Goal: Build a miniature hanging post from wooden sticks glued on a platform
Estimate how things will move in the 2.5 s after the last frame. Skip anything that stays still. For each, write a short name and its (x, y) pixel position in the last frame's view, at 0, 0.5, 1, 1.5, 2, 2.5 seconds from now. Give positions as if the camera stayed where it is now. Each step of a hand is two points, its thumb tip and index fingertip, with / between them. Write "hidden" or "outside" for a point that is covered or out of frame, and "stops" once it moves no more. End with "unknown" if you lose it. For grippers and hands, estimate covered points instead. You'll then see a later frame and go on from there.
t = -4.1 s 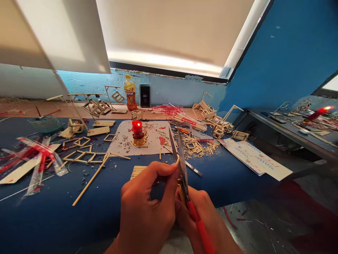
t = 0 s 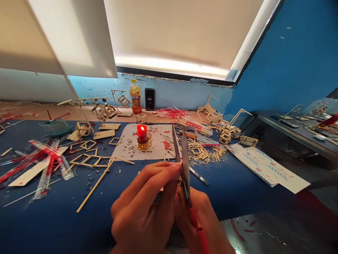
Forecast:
red and yellow handled scissors: (186, 198) (195, 200) (187, 205) (214, 181) (223, 178) (224, 180)
short wooden stick piece: (180, 163) (180, 168) (178, 167) (178, 185) (176, 191) (175, 199)
left hand: (172, 173)/(183, 172) (173, 174)/(176, 171) (173, 173)/(177, 175) (171, 184)/(177, 187) (179, 191)/(179, 193) (188, 203)/(184, 208)
right hand: (173, 204)/(169, 198) (185, 218)/(178, 206) (172, 236)/(166, 204) (194, 190)/(188, 203) (185, 193)/(183, 186) (189, 199)/(187, 190)

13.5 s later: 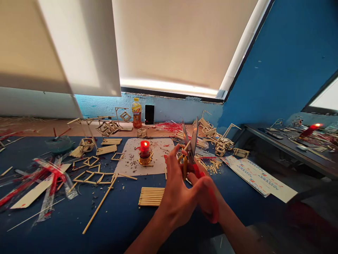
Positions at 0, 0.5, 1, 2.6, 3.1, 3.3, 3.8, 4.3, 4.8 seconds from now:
red and yellow handled scissors: (192, 164) (193, 182) (194, 186) (197, 167) stops
short wooden stick piece: (187, 146) (187, 162) hidden hidden (168, 240) (171, 233) (175, 222) (178, 221) (179, 232)
L-shaped wooden stick post: (102, 202) (102, 202) (102, 202) (102, 202) (102, 202) (102, 202) (102, 202) (128, 179) (124, 205)
left hand: (205, 168)/(180, 144) (184, 167)/(188, 181) (183, 164)/(187, 177) (203, 199)/(192, 214) (174, 253)/outside (145, 225)/(144, 233) (124, 181)/(120, 177) (123, 179)/(119, 176) (124, 178)/(122, 179)
right hand: (184, 166)/(182, 149) (186, 190)/(187, 168) (183, 184)/(188, 159) unknown

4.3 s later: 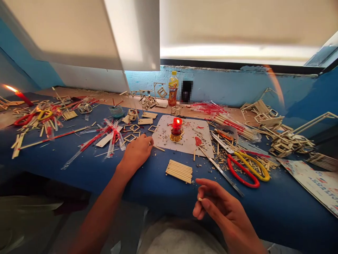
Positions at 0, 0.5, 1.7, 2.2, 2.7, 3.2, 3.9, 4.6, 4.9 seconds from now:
short wooden stick piece: (200, 200) (200, 210) (195, 180) (192, 176) (194, 174) (195, 174) (195, 175) (197, 178) (197, 183)
L-shaped wooden stick post: (158, 148) (153, 167) (202, 209) (200, 204) (201, 203) (200, 200) (199, 200) (161, 160) (163, 170)
left hand: (155, 147)/(152, 143) (155, 146)/(153, 146) (197, 172)/(193, 172) (197, 171)/(193, 170) (192, 168)/(194, 163) (192, 171)/(196, 166) (192, 170)/(197, 167) (152, 145)/(150, 143) (162, 157)/(159, 154)
right hand: (202, 195)/(195, 184) (202, 209)/(197, 197) (195, 175)/(197, 168) (192, 172)/(195, 166) (193, 171)/(196, 165) (194, 170)/(200, 163) (196, 171)/(202, 167) (199, 177)/(206, 172) (200, 185)/(208, 174)

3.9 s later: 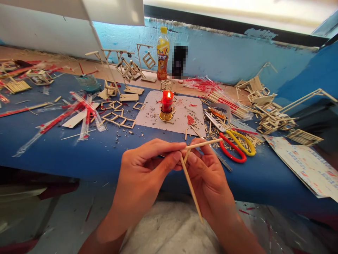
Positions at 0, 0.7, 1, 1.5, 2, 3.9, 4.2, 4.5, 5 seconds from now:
red and yellow handled scissors: (229, 137) (229, 137) (229, 137) (229, 137) (226, 133) hidden (216, 187) (214, 186) (223, 176)
short wooden stick piece: (186, 156) (189, 159) (189, 164) (199, 168) (192, 158) (215, 148) (212, 145) (210, 140) (208, 146)
L-shaped wooden stick post: (190, 183) (147, 142) (149, 153) (136, 144) stops
left hand: (183, 151)/(190, 147) (133, 124)/(131, 122) (146, 137)/(143, 133) (198, 165)/(196, 173) (190, 156)/(187, 163) (212, 147)/(207, 165) (205, 150)/(206, 161) (199, 153)/(212, 147) (198, 152)/(209, 150)
right hand: (188, 152)/(195, 146) (191, 158)/(199, 151) (191, 166)/(203, 154) (225, 148)/(229, 131) (229, 143)/(232, 127) unknown

